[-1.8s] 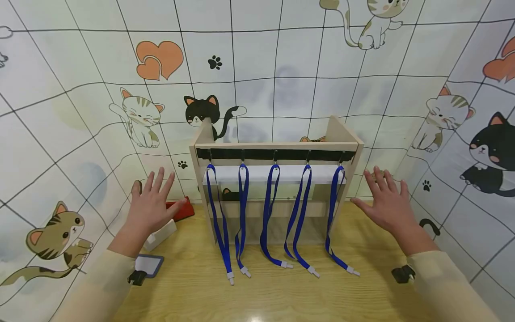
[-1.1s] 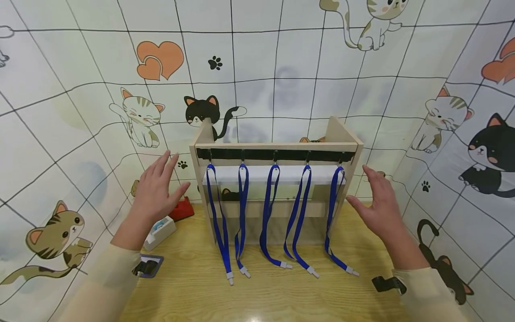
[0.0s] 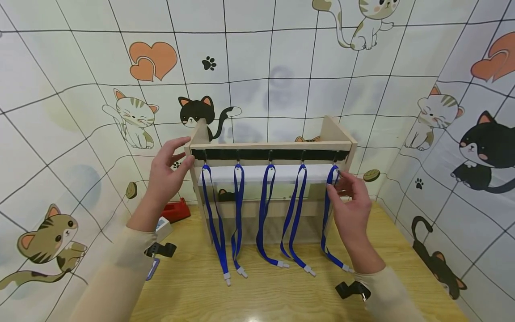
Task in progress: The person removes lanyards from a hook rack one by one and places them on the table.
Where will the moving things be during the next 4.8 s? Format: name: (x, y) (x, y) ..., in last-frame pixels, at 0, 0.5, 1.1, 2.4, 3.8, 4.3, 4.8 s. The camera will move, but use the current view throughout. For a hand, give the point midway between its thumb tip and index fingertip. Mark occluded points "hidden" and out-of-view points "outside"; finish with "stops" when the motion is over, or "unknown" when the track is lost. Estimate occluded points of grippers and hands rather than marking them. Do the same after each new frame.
blue lanyard: (327, 217) (326, 217) (332, 218) (377, 180) (366, 187) (357, 196) (354, 203)
right hand: (337, 179) (335, 178) (344, 173) (392, 135) (372, 147) (366, 159) (370, 177)

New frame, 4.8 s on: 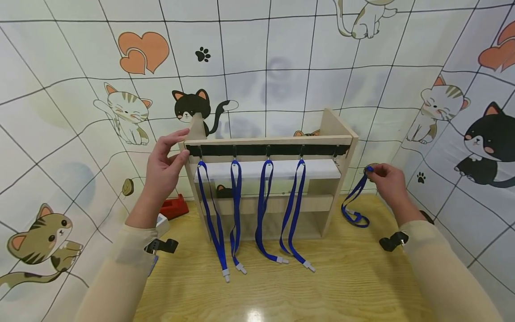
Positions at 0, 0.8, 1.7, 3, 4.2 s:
blue lanyard: (354, 199) (357, 216) (350, 219) (359, 221) (359, 221)
right hand: (371, 171) (369, 203) (356, 216) (323, 187) (299, 179)

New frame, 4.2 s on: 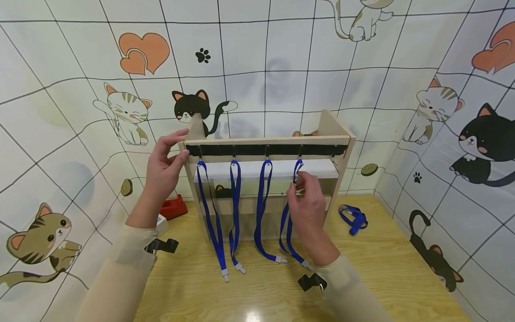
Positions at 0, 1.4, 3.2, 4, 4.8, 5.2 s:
blue lanyard: (287, 217) (348, 193) (399, 189) (403, 214) (382, 228) (376, 234)
right hand: (298, 179) (369, 158) (422, 153) (426, 177) (395, 198) (381, 211)

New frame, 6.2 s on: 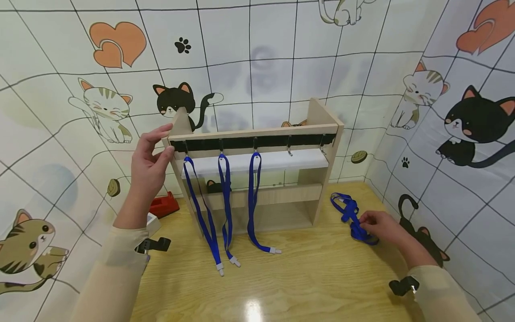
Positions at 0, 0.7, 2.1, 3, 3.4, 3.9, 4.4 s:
blue lanyard: (252, 205) (252, 205) (252, 205) (254, 205) (270, 193) (306, 185) (334, 184)
right hand: (363, 226) (362, 224) (255, 176) (256, 174) (280, 161) (325, 148) (356, 153)

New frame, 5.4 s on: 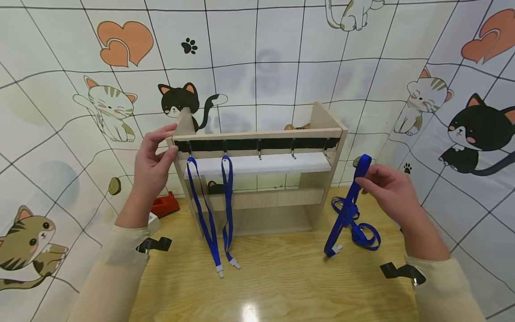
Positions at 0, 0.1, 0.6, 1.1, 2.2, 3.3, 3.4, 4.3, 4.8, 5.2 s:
blue lanyard: (347, 210) (348, 212) (353, 228) (343, 239) (335, 255) (331, 248) stops
right hand: (362, 181) (364, 185) (369, 201) (353, 215) (331, 237) (322, 222) (314, 218) (231, 189) (223, 189) (222, 189)

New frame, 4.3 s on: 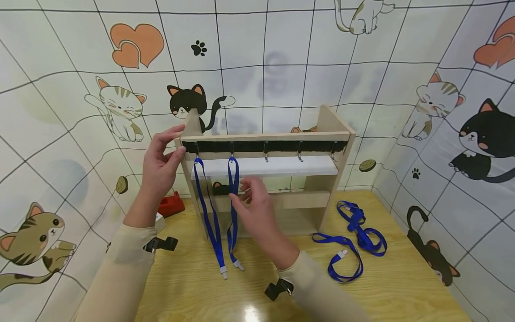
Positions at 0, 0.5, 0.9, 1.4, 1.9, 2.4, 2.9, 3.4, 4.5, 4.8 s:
blue lanyard: (233, 215) (231, 216) (229, 216) (233, 218) (269, 202) (296, 206) (310, 205) (303, 219) (294, 247) (299, 255)
right hand: (238, 190) (229, 190) (228, 190) (237, 184) (270, 171) (301, 170) (315, 174) (306, 190) (291, 232) (298, 241)

